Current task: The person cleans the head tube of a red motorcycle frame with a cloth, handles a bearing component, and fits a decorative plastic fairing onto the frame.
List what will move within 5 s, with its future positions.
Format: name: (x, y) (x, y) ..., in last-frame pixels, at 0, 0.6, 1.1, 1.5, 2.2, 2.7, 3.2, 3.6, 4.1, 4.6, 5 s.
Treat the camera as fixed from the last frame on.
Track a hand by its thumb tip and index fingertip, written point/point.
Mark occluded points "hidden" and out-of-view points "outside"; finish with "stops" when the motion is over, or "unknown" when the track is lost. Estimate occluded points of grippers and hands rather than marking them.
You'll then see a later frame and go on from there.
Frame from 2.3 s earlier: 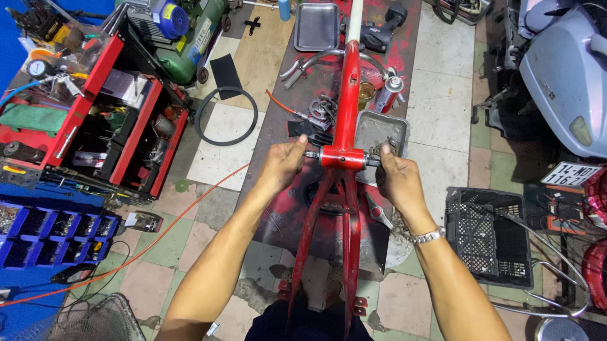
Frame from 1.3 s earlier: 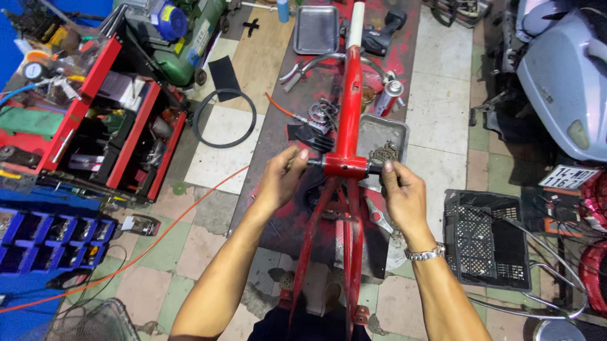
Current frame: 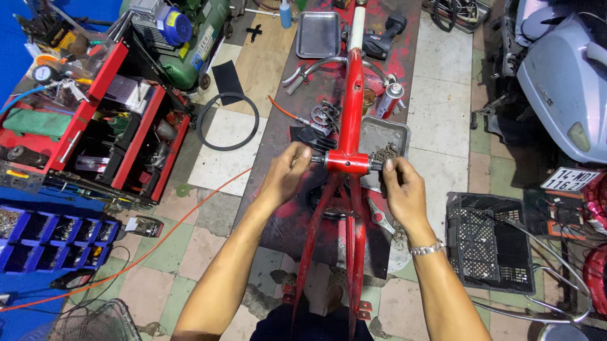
right hand: (388, 166)/(384, 177) (387, 160)/(383, 177) (387, 164)/(383, 181) (360, 200)/(365, 191) (366, 199)/(359, 197) (365, 198)/(361, 198) (379, 175)/(382, 170) (381, 179)/(383, 179) (377, 171)/(378, 172) (376, 175)/(378, 174) (383, 172)/(382, 177)

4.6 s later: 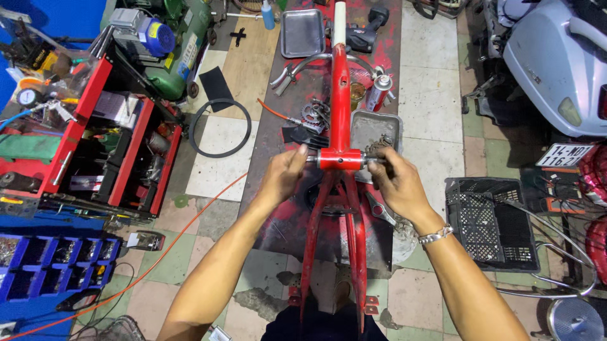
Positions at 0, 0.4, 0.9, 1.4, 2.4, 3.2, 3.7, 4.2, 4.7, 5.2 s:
left hand: (302, 150)/(302, 170) (303, 151)/(300, 164) (303, 153)/(301, 161) (302, 151)/(298, 165) (321, 187)/(320, 203) (321, 189)/(318, 205) (317, 188)/(318, 201) (308, 178)/(307, 177) (317, 146)/(318, 156) (317, 148)/(318, 158)
right hand: (372, 166)/(375, 165) (379, 163)/(378, 168) (376, 153)/(380, 162) (377, 155)/(383, 181) (379, 159)/(383, 170) (379, 159)/(383, 170) (363, 157)/(368, 173) (375, 147)/(373, 172) (366, 156)/(364, 164) (369, 164)/(371, 163)

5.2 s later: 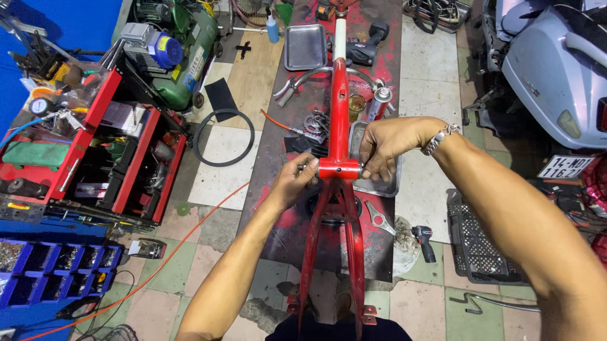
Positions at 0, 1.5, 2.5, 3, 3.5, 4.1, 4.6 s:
left hand: (316, 162)/(318, 171) (299, 165)/(297, 176) (311, 167)/(308, 170) (302, 164)/(300, 176) (302, 155)/(301, 177) (302, 163)/(302, 166) (299, 161)/(303, 170)
right hand: (368, 178)/(370, 177) (379, 170)/(382, 169) (365, 164)/(366, 178) (379, 167)/(385, 181) (383, 166)/(385, 182) (383, 160)/(376, 173) (379, 158)/(379, 184)

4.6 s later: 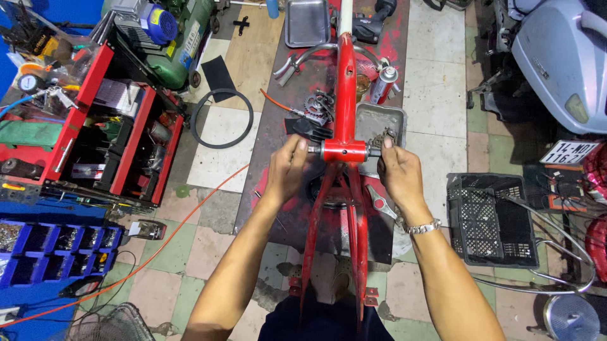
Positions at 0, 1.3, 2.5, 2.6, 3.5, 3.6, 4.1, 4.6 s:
red bicycle frame: (344, 149) hidden (328, 149) stops
steel bottom bracket spindle: (344, 151) hidden (364, 162) stops
dirty white rag: (401, 237) (401, 237) (564, 256) (558, 247) (501, 318) (444, 305) (237, 262) outside
left hand: (302, 141)/(306, 151) (392, 244)/(412, 235) (463, 282)/(468, 273) (471, 283)/(474, 270) (442, 315)/(448, 286) (410, 333)/(408, 293) (114, 265)/(73, 246) (226, 275)/(219, 249)
right hand: (385, 139)/(384, 166) (396, 264)/(393, 245) (474, 256)/(474, 236) (469, 244)/(474, 230) (440, 287)/(425, 274) (402, 306)/(393, 293) (167, 312)/(159, 222) (383, 306)/(386, 291)

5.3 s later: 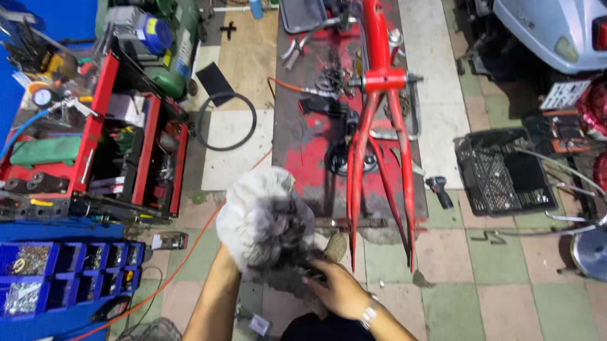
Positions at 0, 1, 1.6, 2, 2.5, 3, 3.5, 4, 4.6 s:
red bicycle frame: (385, 79) (379, 83) (381, 83) (379, 84) (378, 82) (379, 87) (377, 90) (380, 95) (379, 85)
steel bottom bracket spindle: (385, 81) (400, 67) (401, 70) (401, 73) (377, 76) (398, 77) (397, 84) (402, 89) (376, 86)
dirty white rag: (266, 225) (336, 92) (340, 98) (335, 96) (326, 112) (332, 102) (338, 103) (332, 98) (307, 123)
left hand: (273, 195)/(268, 170) (345, 85)/(340, 83) (337, 107)/(354, 81) (346, 88)/(339, 81) (318, 97)/(312, 86) (347, 93)/(341, 87) (346, 97)/(347, 73) (346, 102)/(349, 78) (305, 115)/(308, 103)
right hand: (307, 283)/(307, 264) (410, 91)/(411, 86) (416, 85)/(407, 104) (415, 86)/(405, 105) (416, 85)/(406, 97) (415, 87)/(406, 97) (415, 89)/(407, 100) (417, 92)/(409, 104) (418, 84)/(424, 83)

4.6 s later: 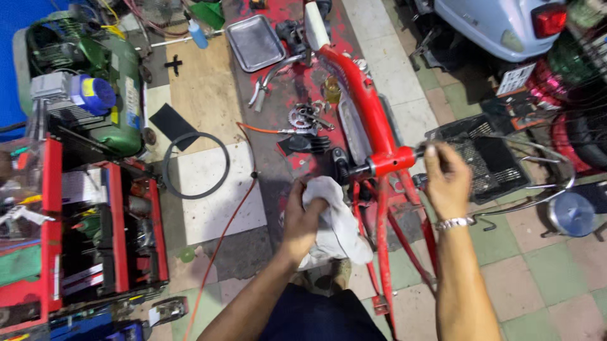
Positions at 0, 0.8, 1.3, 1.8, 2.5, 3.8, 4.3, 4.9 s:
red bicycle frame: (392, 160) (422, 170) (422, 170) (388, 161) (381, 160) (409, 165) stops
steel bottom bracket spindle: (389, 162) (420, 169) (420, 169) (382, 163) (373, 163) (419, 166) stops
dirty white rag: (332, 223) outside (542, 256) (410, 132) (400, 137) (421, 218) (394, 240) (419, 223)
flat silver wrench: hidden (419, 189) (419, 189) (419, 189) (419, 189) (419, 189) (419, 189) (452, 170)
left hand: (320, 203)/(315, 185) outside (444, 257)/(424, 237) (338, 167)/(334, 174) (336, 166)/(333, 176) (398, 230)/(388, 229) (408, 244)/(380, 233) (428, 204)/(411, 202)
right hand: (428, 149)/(431, 143) outside/(499, 323) outside/(577, 206) (419, 161)/(415, 142) (399, 141)/(398, 128) (450, 207)/(452, 198) (412, 204)/(414, 186) (441, 190)/(443, 191)

